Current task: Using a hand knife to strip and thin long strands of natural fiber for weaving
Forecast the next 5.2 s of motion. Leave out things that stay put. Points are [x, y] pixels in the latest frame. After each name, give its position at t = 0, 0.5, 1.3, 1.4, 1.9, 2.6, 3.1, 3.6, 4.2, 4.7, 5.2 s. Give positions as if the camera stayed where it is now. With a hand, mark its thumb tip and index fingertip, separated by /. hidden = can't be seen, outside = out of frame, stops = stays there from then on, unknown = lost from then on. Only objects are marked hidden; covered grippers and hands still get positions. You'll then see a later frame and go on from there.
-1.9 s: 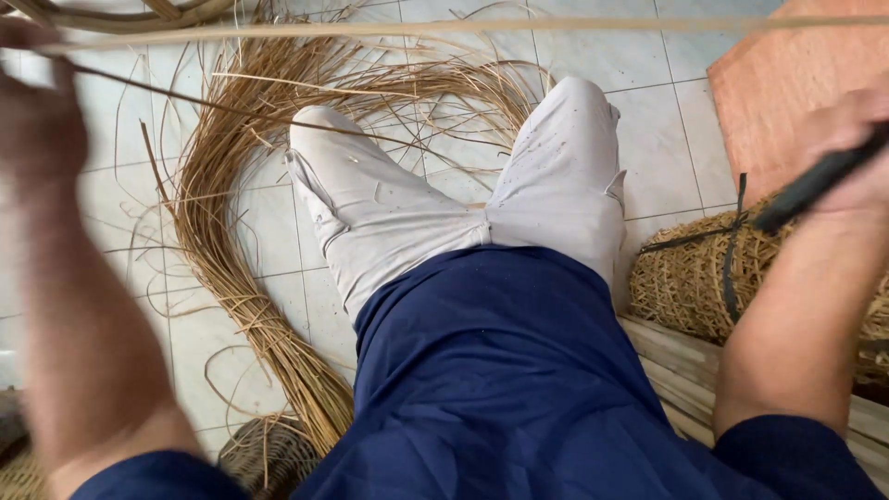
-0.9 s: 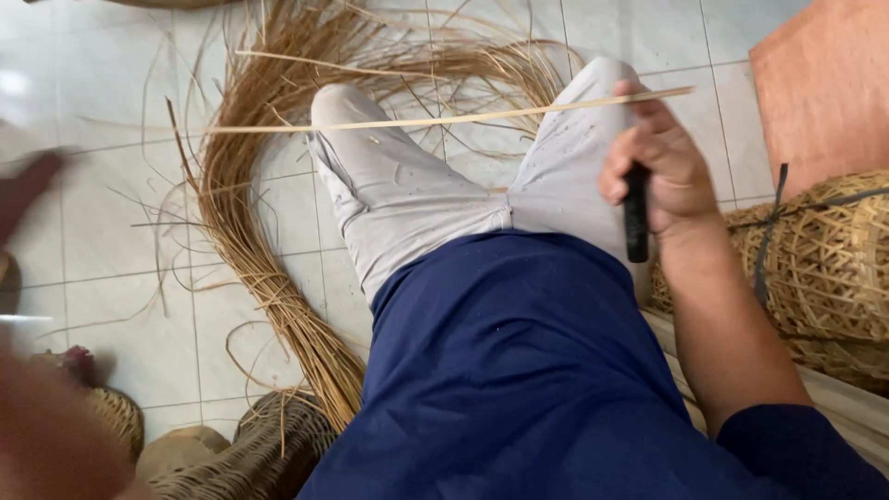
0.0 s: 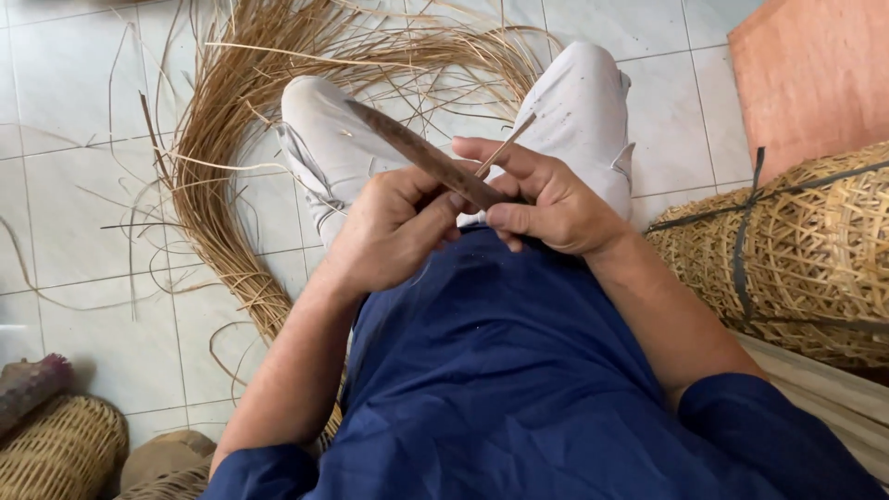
black-handled knife: [469, 187] [450, 190] [527, 156] [552, 136] [662, 78] [467, 209] [487, 199] [496, 179] [569, 97] [467, 188] [491, 177]
long pale fiber strip: [236, 168] [242, 148] [266, 179] [270, 184] [249, 178] [292, 298] [296, 308] [292, 283] [290, 297] [285, 314] [294, 306]
left hand: [466, 194]/[473, 219] [475, 210]/[486, 215] [470, 190]/[478, 175] [456, 192]/[464, 187] [395, 226]/[403, 233] [435, 204]/[443, 221] [439, 202]/[454, 204] [443, 215]/[437, 235] [423, 214]/[431, 230] [449, 184]/[460, 199] [441, 203]/[449, 218]
right hand: [487, 219]/[461, 150] [471, 223]/[449, 160] [528, 186]/[511, 132] [542, 170]/[524, 116] [645, 100]/[634, 32] [491, 234]/[460, 160] [509, 220]/[480, 153] [516, 201]/[483, 154] [573, 129]/[554, 58] [488, 216]/[451, 151] [512, 199]/[482, 139]

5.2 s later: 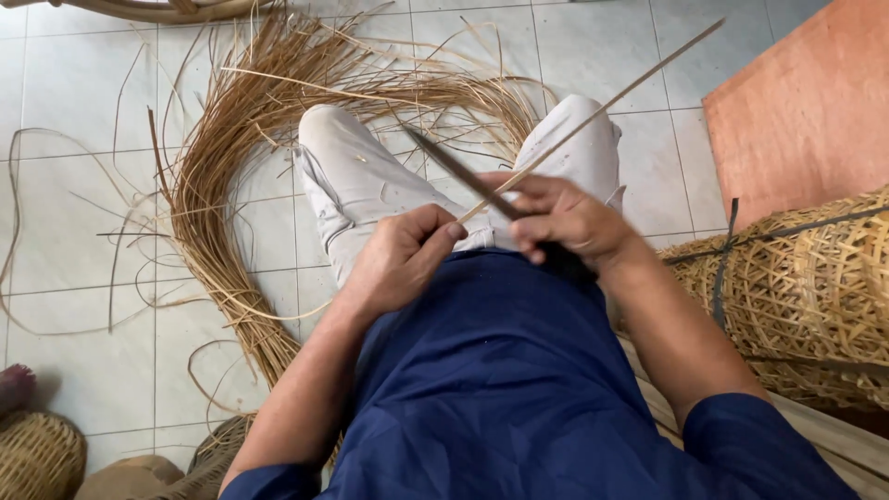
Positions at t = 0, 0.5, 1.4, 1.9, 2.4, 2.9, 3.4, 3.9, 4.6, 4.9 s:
black-handled knife: [500, 204] [553, 195] [616, 128] [817, 90] [562, 178] [612, 151] [602, 105] [819, 50] [542, 144] [527, 146]
long pale fiber strip: [306, 314] [299, 301] [297, 309] [331, 247] [319, 283] [300, 306] [391, 219] [287, 224] [413, 194] [417, 206]
left hand: [454, 224]/[460, 239] [443, 216]/[442, 231] [427, 237]/[420, 256] [329, 254]/[339, 266] [445, 226]/[451, 233] [431, 234]/[430, 251] [397, 220]/[402, 231] [291, 230]/[303, 232] [416, 197]/[424, 203] [416, 211]/[424, 219]
right hand: [519, 225]/[493, 169] [555, 207]/[528, 147] [595, 153]/[582, 86] [821, 77]/[816, 22] [561, 197]/[546, 140] [594, 176]/[581, 119] [591, 113]/[573, 71] [842, 10]/outside [532, 170]/[512, 113] [529, 171]/[508, 119]

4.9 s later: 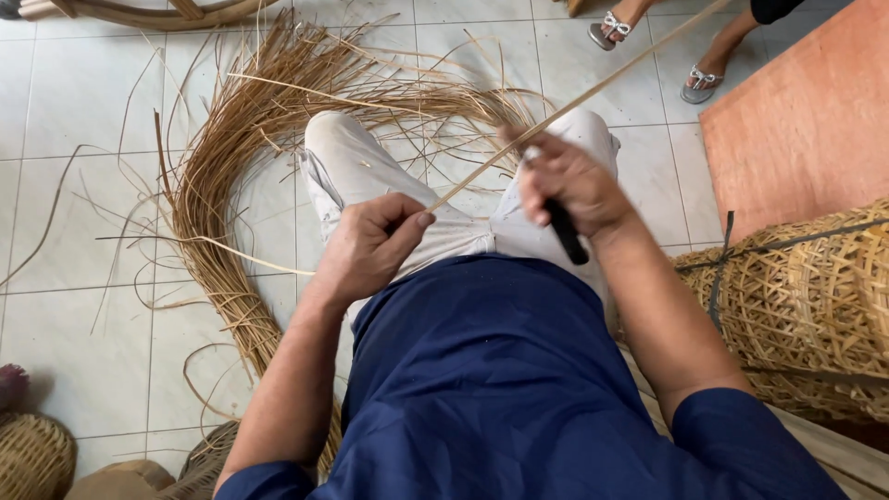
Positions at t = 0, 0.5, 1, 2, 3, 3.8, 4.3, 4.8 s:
black-handled knife: [532, 157] [555, 148] [794, 87] [646, 112] [531, 203] [606, 114] [840, 74] [707, 133]
long pale fiber strip: [424, 212] [402, 230] [310, 234] [267, 261] [346, 234] [340, 224] [177, 235] [293, 252]
left hand: [423, 217]/[430, 225] [404, 237]/[405, 246] [309, 243]/[317, 245] [254, 272]/[269, 269] [345, 242]/[350, 243] [333, 229]/[341, 229] [173, 262]/[184, 255] [286, 264]/[297, 259]
right hand: [533, 181]/[514, 130] [554, 177]/[530, 131] [824, 49]/[811, 7] [644, 132]/[630, 78] [531, 214]/[505, 173] [601, 139]/[587, 90] [871, 46]/[867, 11] [682, 133]/[680, 120]

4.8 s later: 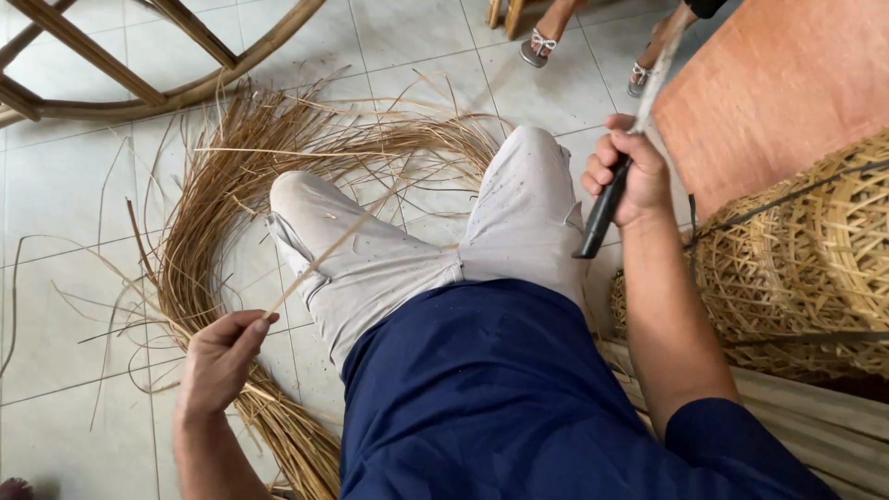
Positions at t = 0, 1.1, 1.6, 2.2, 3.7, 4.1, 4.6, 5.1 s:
black-handled knife: [635, 132] [643, 127] [616, 131] [617, 140] [427, 226] [478, 212] [564, 147] [502, 179]
long pale fiber strip: [269, 314] [248, 341] [259, 338] [255, 343] [408, 219] [385, 249] [362, 267] [407, 248]
left hand: [264, 327]/[275, 319] [243, 351]/[254, 346] [253, 347]/[265, 341] [250, 350]/[262, 344] [405, 227]/[413, 223] [384, 252]/[392, 249] [363, 272]/[368, 278] [403, 257]/[414, 251]
right hand: [613, 135]/[609, 124] [636, 101]/[623, 108] [590, 132]/[590, 134] [604, 133]/[592, 106] [440, 242]/[412, 202] [473, 214]/[443, 172] [549, 147]/[525, 100] [510, 200]/[474, 157]

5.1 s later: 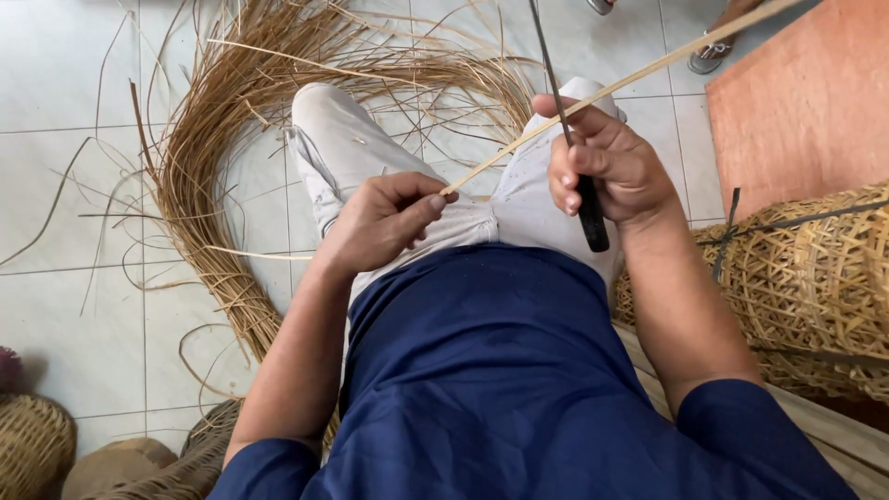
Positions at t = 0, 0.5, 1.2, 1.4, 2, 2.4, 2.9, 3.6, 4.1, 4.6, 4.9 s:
black-handled knife: [567, 132] [493, 177] [690, 80] [636, 129] [564, 131] [617, 114] [547, 150] [577, 143] [486, 176] [486, 188] [532, 164]
long pale fiber strip: [444, 192] [473, 166] [392, 211] [418, 197] [415, 192] [455, 210] [454, 190] [425, 204] [483, 157] [455, 191] [447, 203]
left hand: [437, 201]/[450, 196] [472, 173]/[474, 170] [389, 220]/[395, 219] [420, 198]/[424, 195] [404, 194]/[412, 194] [452, 205]/[435, 214] [447, 197]/[442, 199] [419, 214]/[416, 213] [461, 176]/[455, 177] [447, 203]/[440, 204] [434, 219]/[429, 221]
right hand: [570, 158]/[540, 101] [510, 200]/[487, 152] [706, 50]/[684, 58] [641, 110]/[610, 83] [571, 156]/[545, 105] [621, 131]/[595, 79] [545, 179]/[528, 124] [579, 145]/[549, 91] [505, 197]/[478, 145] [494, 206]/[474, 155] [523, 175]/[503, 149]

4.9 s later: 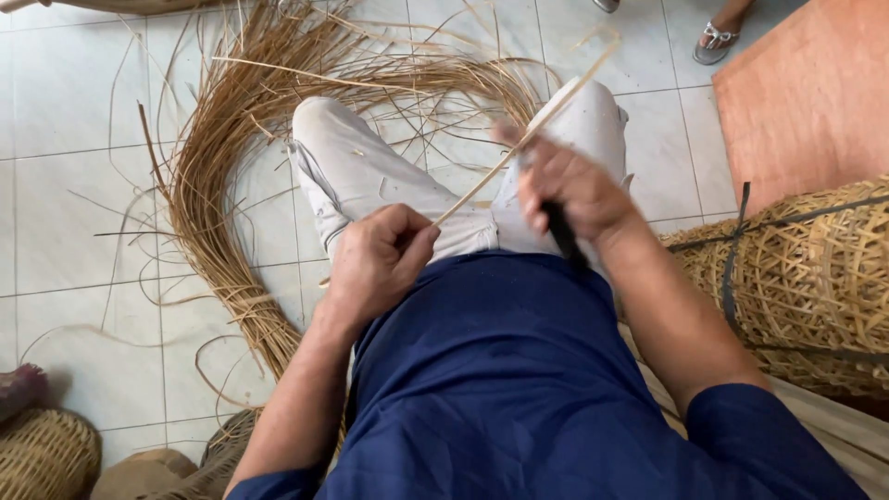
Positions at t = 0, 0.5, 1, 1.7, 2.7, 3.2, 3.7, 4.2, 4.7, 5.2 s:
black-handled knife: [532, 174] [531, 180] [506, 193] [526, 177] [485, 131] [495, 143] [524, 112] [534, 123] [603, 87] [496, 182]
long pale fiber strip: [447, 215] [432, 212] [456, 199] [462, 202] [460, 130] [466, 121] [464, 144] [455, 140] [441, 175] [464, 181]
left hand: [436, 232]/[431, 234] [411, 238]/[404, 242] [436, 226]/[432, 226] [436, 234]/[429, 234] [433, 162]/[425, 160] [425, 167]/[419, 165] [427, 177]/[419, 182] [421, 157]/[416, 169] [385, 219]/[386, 222] [443, 207]/[440, 203]
right hand: [523, 185]/[502, 160] [528, 179]/[502, 137] [504, 205]/[478, 167] [523, 190]/[502, 147] [501, 153]/[470, 91] [500, 153]/[467, 111] [531, 131]/[501, 77] [531, 130]/[494, 90] [616, 57]/[584, 58] [506, 198]/[477, 148]

